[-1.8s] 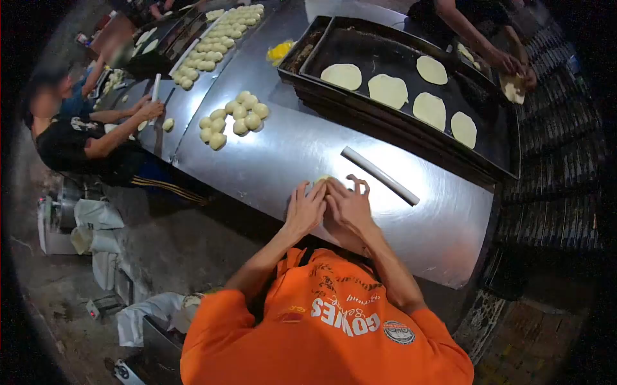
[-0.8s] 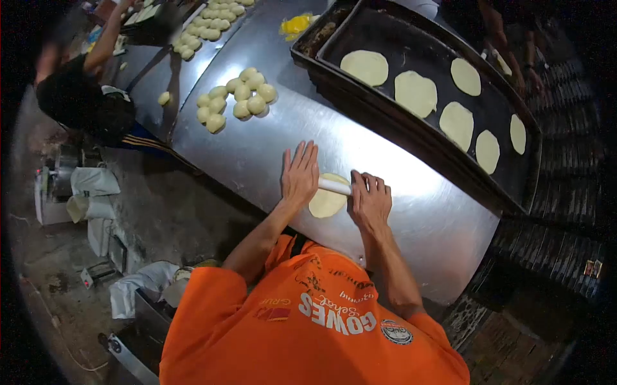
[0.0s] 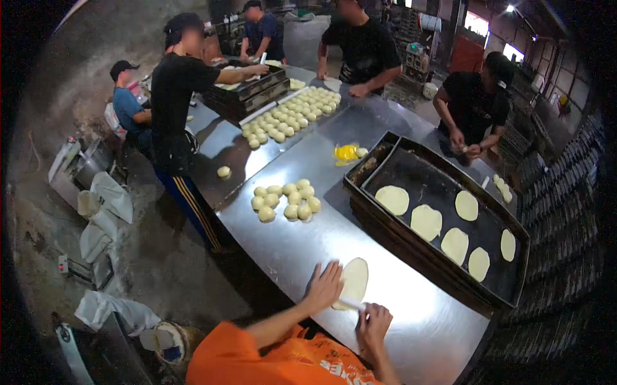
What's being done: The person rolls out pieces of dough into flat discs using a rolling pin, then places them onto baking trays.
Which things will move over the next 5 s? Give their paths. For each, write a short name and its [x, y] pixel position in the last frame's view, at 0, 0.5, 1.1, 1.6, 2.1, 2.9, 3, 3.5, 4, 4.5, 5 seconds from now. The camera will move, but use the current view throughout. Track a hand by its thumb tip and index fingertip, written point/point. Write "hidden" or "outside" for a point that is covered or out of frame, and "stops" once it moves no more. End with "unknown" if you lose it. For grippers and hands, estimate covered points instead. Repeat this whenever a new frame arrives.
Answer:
white rolling pin: [353, 303] [406, 285] [417, 278] [417, 278] [417, 278] [383, 279] [382, 280] [392, 286] [373, 286] [359, 294] [373, 258]
piece of dough: [352, 283] [349, 286] [354, 292] [508, 276] [499, 282] stops
piece of dough: [266, 214] [266, 214] [266, 214] [266, 214] [266, 214] [269, 212] [291, 217] [356, 289] stops
left hand: [342, 283]/[339, 267] [350, 281]/[348, 267] [352, 277]/[355, 280] [516, 261]/[508, 268] [505, 268]/[500, 260] [277, 214]/[268, 211] [300, 223]/[291, 219] [344, 295]/[344, 281] [355, 266]/[356, 254] [346, 277]/[349, 262] [364, 226]/[361, 215]
right hand: [362, 313]/[366, 305] [414, 302]/[419, 293] [372, 286]/[370, 284] [524, 280]/[516, 278] [521, 269]/[520, 268] [396, 297]/[401, 287] [395, 298]/[400, 288] [373, 298]/[376, 286] [385, 300]/[389, 291] [373, 298]/[379, 288] [385, 252]/[388, 251]

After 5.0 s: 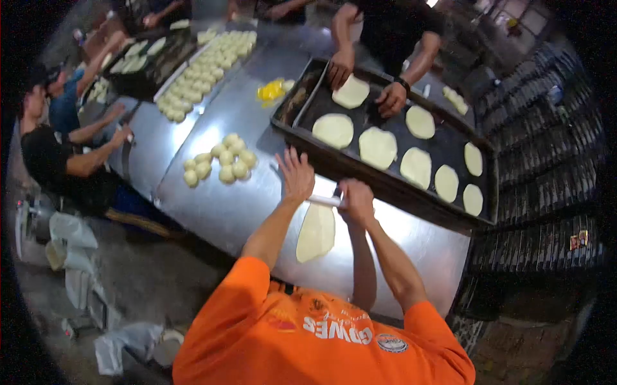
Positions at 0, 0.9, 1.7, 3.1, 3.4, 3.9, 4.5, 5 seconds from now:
white rolling pin: [328, 200] [387, 219] [410, 193] [371, 214] [366, 233] [370, 234] [329, 258] [328, 215]
piece of dough: [316, 231] [319, 235] [370, 152] [386, 108] stops
piece of dough: [227, 174] [227, 174] [227, 174] [231, 180] [322, 248] [320, 243] stops
left hand: [308, 167]/[301, 155] [315, 230]/[309, 214] [343, 124]/[355, 137] [237, 178]/[229, 184] [324, 254]/[318, 239] [315, 260]/[317, 247] [307, 247]/[304, 229] [310, 189]/[308, 173]
right hand: [340, 191]/[343, 188] [395, 230]/[397, 220] [394, 146]/[386, 153] [381, 224]/[384, 214] [378, 244]/[381, 236] [326, 258]/[324, 244] [343, 265]/[344, 255] [345, 198]/[345, 191]

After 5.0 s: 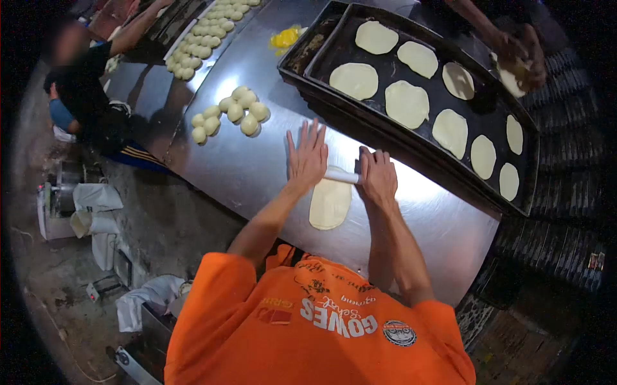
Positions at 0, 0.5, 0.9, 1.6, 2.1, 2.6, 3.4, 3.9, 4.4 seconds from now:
white rolling pin: [343, 176] [347, 177] [343, 225] [411, 175] [411, 175] [411, 175] [390, 193] [390, 207] [337, 238]
piece of dough: [330, 199] [330, 199] [330, 199] [327, 207] [335, 63] [327, 70] stops
piece of dough: [249, 124] [249, 124] [249, 124] [249, 124] [249, 124] [249, 124] [341, 215] [329, 212] [329, 212]
left hand: [324, 146]/[323, 127] [326, 138]/[318, 124] [311, 219]/[303, 198] [314, 189]/[321, 189] [330, 29]/[319, 53] [289, 97]/[289, 92] [346, 218]/[341, 201] [314, 212]/[312, 202] [309, 220]/[310, 204]
right hand: [364, 158]/[365, 150] [359, 187]/[364, 178] [363, 238]/[366, 225] [344, 195]/[343, 193] [369, 47]/[349, 59] [389, 122]/[386, 115] [399, 211]/[408, 201] [361, 226]/[364, 214] [346, 247]/[350, 236]

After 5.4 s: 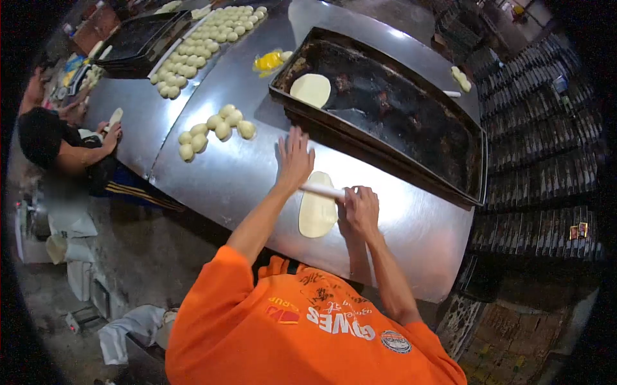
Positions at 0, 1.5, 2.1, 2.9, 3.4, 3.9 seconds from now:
white rolling pin: [328, 192] [398, 174] [398, 174] [379, 207] [380, 215] [327, 241]
piece of dough: [318, 205] [366, 106] [358, 111] stops
piece of dough: [246, 129] [246, 129] [246, 129] [332, 218] [323, 229] [323, 229]
left hand: [311, 151]/[305, 136] [356, 75]/[359, 95] [295, 110]/[289, 102] [329, 217]/[324, 213] [300, 227]/[295, 213] [302, 227]/[298, 211]
right hand: [344, 200]/[346, 191] [402, 100]/[388, 104] [400, 151]/[399, 145] [388, 219]/[393, 212] [357, 233]/[354, 227] [340, 247]/[342, 237]

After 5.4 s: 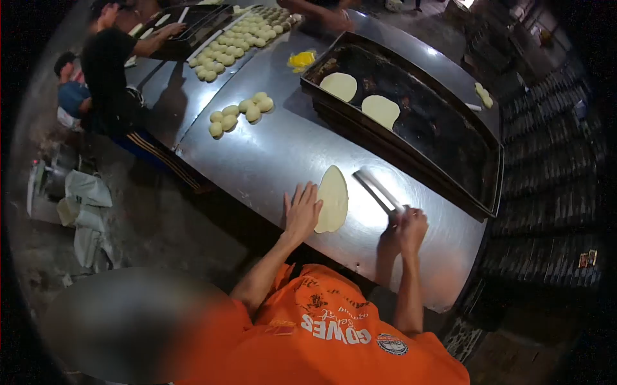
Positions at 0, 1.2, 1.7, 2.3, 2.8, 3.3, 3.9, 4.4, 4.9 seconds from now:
white rolling pin: [386, 194] [420, 180] [412, 179] [393, 203] [395, 206] [392, 205] [347, 217] [353, 170] [343, 227]
piece of dough: [331, 199] [429, 133] [417, 136] stops
piece of dough: [216, 129] [216, 129] [216, 129] [258, 147] [342, 206] stops
left hand: [318, 200]/[310, 185] [438, 110]/[422, 126] [323, 136]/[322, 128] [266, 151]/[258, 155] [329, 206]/[327, 193] [323, 192]/[320, 183] [325, 207]/[325, 190] [335, 130]/[325, 118] [322, 207]/[317, 189]
right hand: [401, 218]/[404, 206] [458, 127]/[440, 131] [415, 174]/[417, 163] [392, 207]/[400, 198] [393, 212]/[400, 199] [400, 221]/[403, 213] [360, 223]/[361, 213] [364, 164]/[367, 162] [354, 235]/[358, 225]

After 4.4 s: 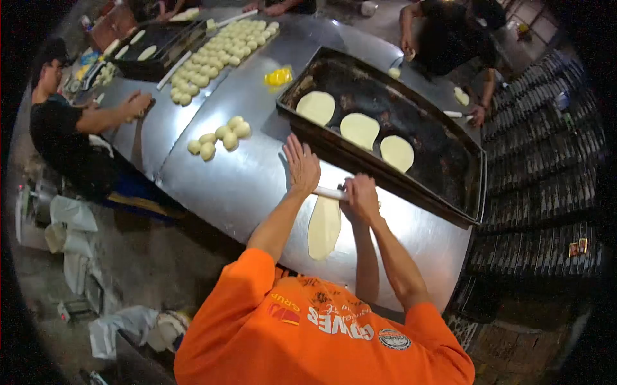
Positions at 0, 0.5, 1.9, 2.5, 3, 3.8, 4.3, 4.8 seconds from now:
white rolling pin: [335, 194] [328, 252] [411, 216] [411, 216] [376, 228] [381, 239] [364, 237] [330, 247]
piece of dough: [324, 226] [324, 226] [437, 168] [429, 174] stops
piece of dough: [230, 141] [230, 141] [230, 141] [230, 141] [230, 140] [327, 236] [323, 240] [323, 240]
left hand: [315, 155]/[303, 142] [306, 234]/[299, 216] [436, 142]/[433, 155] [391, 164]/[392, 157] [232, 136]/[226, 140] [319, 245]/[320, 226] [308, 216]/[304, 204] [302, 237]/[299, 220]
right hand: [346, 188]/[348, 185] [340, 259]/[343, 250] [460, 171]/[444, 168] [437, 193]/[437, 184] [377, 233]/[383, 223] [342, 243]/[341, 230] [376, 250]/[381, 238] [343, 254]/[343, 243]

